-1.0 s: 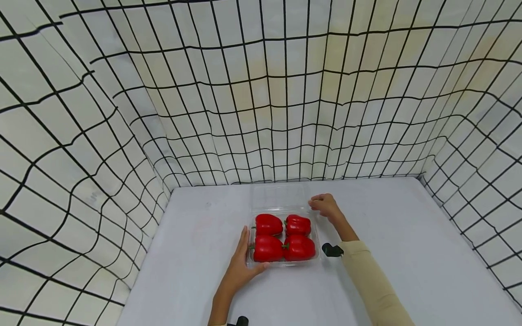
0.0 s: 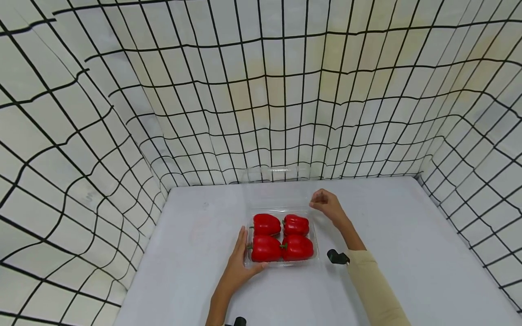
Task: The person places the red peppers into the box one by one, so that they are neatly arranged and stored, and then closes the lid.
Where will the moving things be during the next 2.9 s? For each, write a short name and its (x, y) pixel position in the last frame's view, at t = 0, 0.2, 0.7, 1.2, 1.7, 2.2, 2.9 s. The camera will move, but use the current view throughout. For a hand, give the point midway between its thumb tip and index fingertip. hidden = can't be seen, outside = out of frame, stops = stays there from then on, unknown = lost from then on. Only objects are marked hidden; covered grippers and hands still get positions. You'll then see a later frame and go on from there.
clear plastic box lid: (278, 186) (279, 195) (282, 231) (283, 236) stops
right hand: (301, 201) (301, 204) (304, 213) (304, 217) (310, 239) (310, 259) (309, 261)

